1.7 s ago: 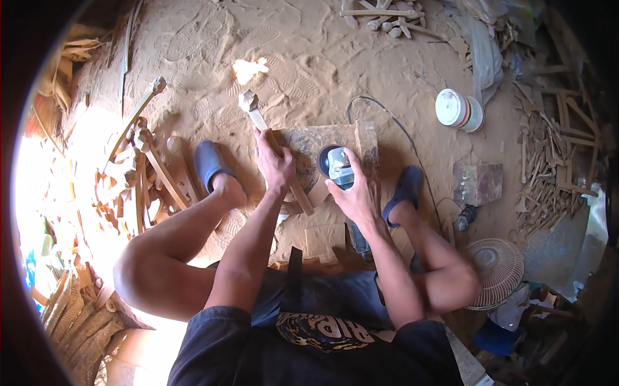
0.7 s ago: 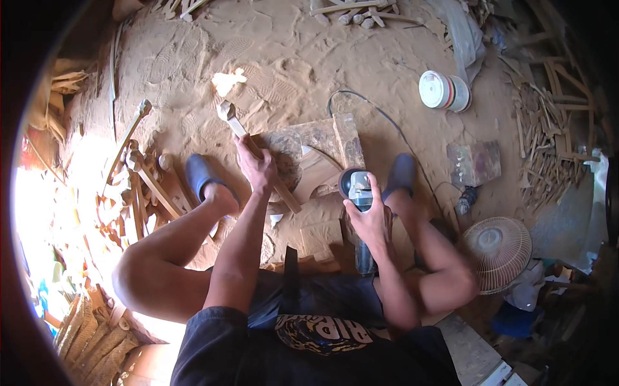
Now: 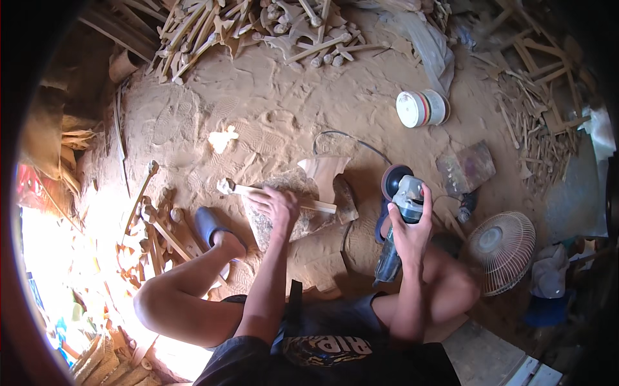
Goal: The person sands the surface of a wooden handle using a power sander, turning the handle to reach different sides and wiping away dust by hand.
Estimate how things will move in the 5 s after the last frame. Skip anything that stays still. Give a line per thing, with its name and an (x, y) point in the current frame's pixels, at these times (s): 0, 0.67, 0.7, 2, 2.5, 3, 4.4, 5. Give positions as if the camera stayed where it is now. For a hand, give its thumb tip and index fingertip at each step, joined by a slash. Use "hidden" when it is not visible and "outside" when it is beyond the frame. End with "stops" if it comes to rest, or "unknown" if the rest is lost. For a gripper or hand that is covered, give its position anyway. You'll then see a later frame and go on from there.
angle grinder sander: (399, 220) (365, 169) (363, 166) (365, 147) (404, 162) (386, 203) (310, 215) (312, 217)
wooden axe with knobbed handle: (280, 198) (300, 191) (300, 191) (295, 195) (294, 194) (276, 207) (261, 200) (262, 199)
left hand: (291, 193)/(267, 185) (325, 197)/(319, 183) (325, 198)/(320, 184) (321, 201)/(319, 186) (318, 203)/(316, 189) (265, 197)/(244, 197) (261, 181)/(251, 171) (262, 181)/(250, 169)
right hand: (396, 207)/(425, 187) (344, 158)/(357, 129) (339, 155)/(351, 125) (342, 137)/(349, 116) (384, 147)/(397, 120) (365, 195)/(374, 158) (304, 228)/(292, 197) (305, 228)/(293, 197)

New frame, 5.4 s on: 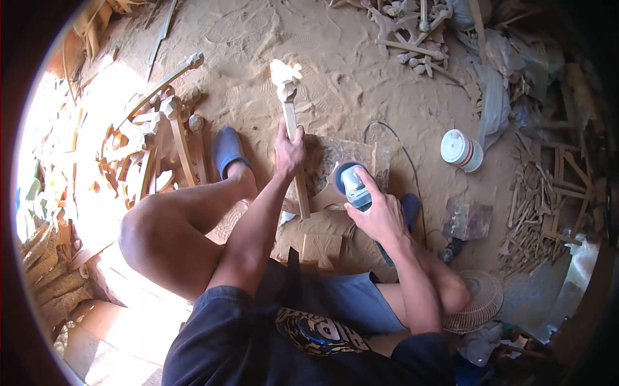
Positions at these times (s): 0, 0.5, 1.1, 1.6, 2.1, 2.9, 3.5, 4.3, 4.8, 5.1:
angle grinder sander: (365, 205) (343, 214) (344, 211) (355, 197) (400, 210) (390, 225) (389, 223) (386, 224) (389, 226) (379, 227)
left hand: (302, 128)/(292, 117) (301, 127)/(290, 115) (301, 128)/(290, 115) (301, 128)/(291, 118) (305, 128)/(302, 127) (292, 136)/(295, 146) stops
right hand: (352, 207)/(361, 168) (329, 221)/(334, 184) (331, 220)/(333, 183) (339, 207)/(332, 172) (391, 208)/(414, 179) (380, 212)/(400, 189) (381, 210)/(402, 189) (376, 210)/(397, 188) (377, 217)/(398, 192) (363, 223)/(382, 191)

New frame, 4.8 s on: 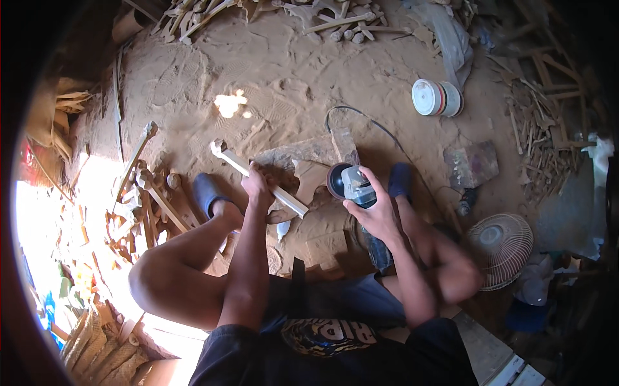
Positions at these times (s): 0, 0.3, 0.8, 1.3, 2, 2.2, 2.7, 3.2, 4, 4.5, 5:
angle grinder sander: (366, 207) (350, 214) (346, 216) (350, 208) (354, 209) (349, 208) (345, 204) (366, 207) (473, 192) (460, 193) (455, 188)
wooden axe with knobbed handle: (262, 180) (263, 180) (264, 182) (263, 181) (263, 181) (262, 181) (261, 183) (260, 181) (235, 145) (161, 74) (161, 45)
left hand: (255, 162)/(258, 169) (256, 161)/(259, 168) (255, 161)/(261, 168) (255, 161)/(260, 168) (256, 163)/(259, 170) (255, 163)/(259, 169) (254, 163)/(259, 171) (255, 162)/(258, 170) (244, 131)/(241, 144) (128, 44)/(138, 47) (140, 35)/(144, 31)
right hand: (349, 204)/(362, 170) (331, 216)/(341, 177) (325, 217)/(335, 178) (329, 206)/(339, 170) (336, 204)/(352, 169) (329, 207)/(342, 170) (326, 197)/(339, 164) (350, 197)/(369, 161) (471, 180)/(507, 154) (496, 171)/(486, 158) (493, 163)/(474, 158)

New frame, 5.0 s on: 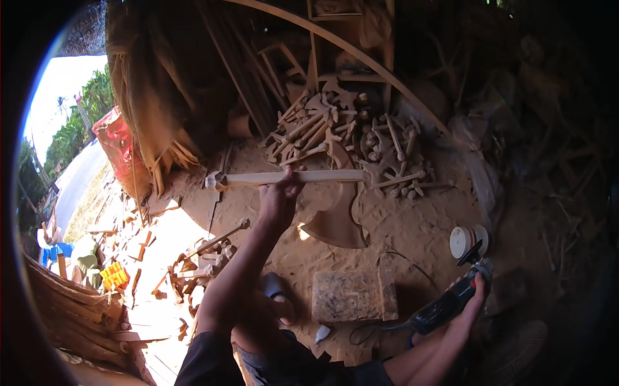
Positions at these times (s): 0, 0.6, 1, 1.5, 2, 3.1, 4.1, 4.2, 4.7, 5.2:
angle grinder sander: (455, 297) (455, 297) (459, 299) (450, 299) (446, 304) (419, 308) (354, 299) stops
wooden axe with knobbed handle: (290, 178) (281, 183) (210, 266) (179, 383) (174, 370) (174, 370) hidden hidden hidden hidden
wooden axe with knobbed handle: (217, 279) (217, 279) (217, 279) (217, 279) (202, 299) (317, 283) stops
left hand: (288, 170)/(288, 167) (289, 174)/(288, 177) (210, 266)/(209, 260) (188, 369)/(187, 373) (191, 311)/(202, 308) (336, 285)/(335, 283) (330, 287)/(327, 287) stops
right hand: (482, 272)/(471, 274) (480, 271)/(467, 277) (480, 270)/(469, 274) (456, 261)/(449, 265) (460, 262)/(453, 265) (426, 294)/(432, 288) (343, 296)/(363, 274) (345, 296)/(366, 275) (345, 298)/(368, 278) (343, 295)/(366, 273)

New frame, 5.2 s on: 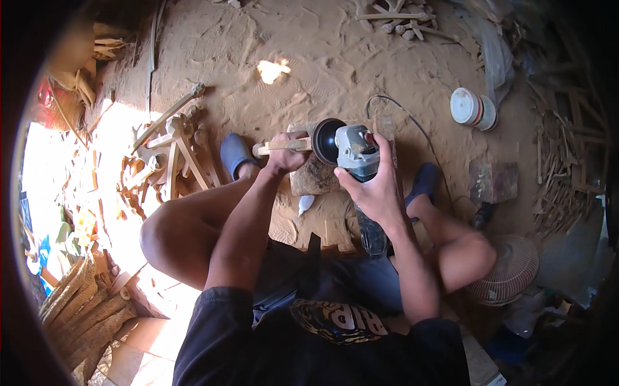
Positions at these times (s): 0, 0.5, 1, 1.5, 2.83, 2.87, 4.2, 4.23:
angle grinder sander: (360, 179) (443, 186) (460, 198) (348, 177) (405, 156) (407, 155) (374, 158) (378, 155)
wooden axe with knobbed handle: (288, 146) (298, 117) (349, 143) (332, 149) stops
left hand: (310, 146)/(306, 146) (301, 128)/(297, 125) (313, 133)/(298, 125) (278, 155)/(284, 167) (278, 163)/(281, 172) (278, 163)/(280, 171) (285, 169)/(281, 170) (284, 169)/(280, 170)
right hand: (341, 170)/(372, 134) (436, 173)/(470, 160) (447, 182)/(480, 170) (336, 181)/(357, 142) (394, 142)/(417, 119) (397, 141)/(420, 118) (360, 157)/(380, 123) (367, 154)/(387, 121)

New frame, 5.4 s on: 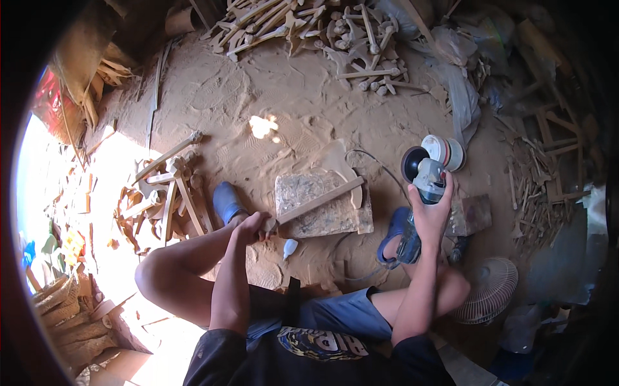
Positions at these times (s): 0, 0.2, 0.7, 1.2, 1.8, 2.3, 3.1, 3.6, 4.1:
angle grinder sander: (422, 198) (375, 208) (298, 227) (291, 230) (350, 207) (324, 223) (334, 211) (336, 203) (369, 190)
wooden axe with knobbed handle: (311, 205) (310, 198) (301, 202) (307, 205) (300, 207) (304, 213) (289, 211) (282, 211) (285, 201)
left hand: (272, 214)/(276, 226) (266, 215)/(272, 232) (258, 222)/(255, 226) (258, 223)/(257, 221) (259, 221)/(257, 221) (250, 228)/(254, 224) (240, 228)/(241, 226) (239, 221)/(239, 228) (237, 218)/(236, 221)
right hand: (413, 187)/(447, 170) (358, 205)/(386, 176) (291, 237)/(297, 198) (284, 238)/(289, 201) (336, 204)/(354, 175) (315, 226)/(328, 194) (324, 216)/(338, 185) (326, 210)/(343, 183) (359, 186)/(385, 167)

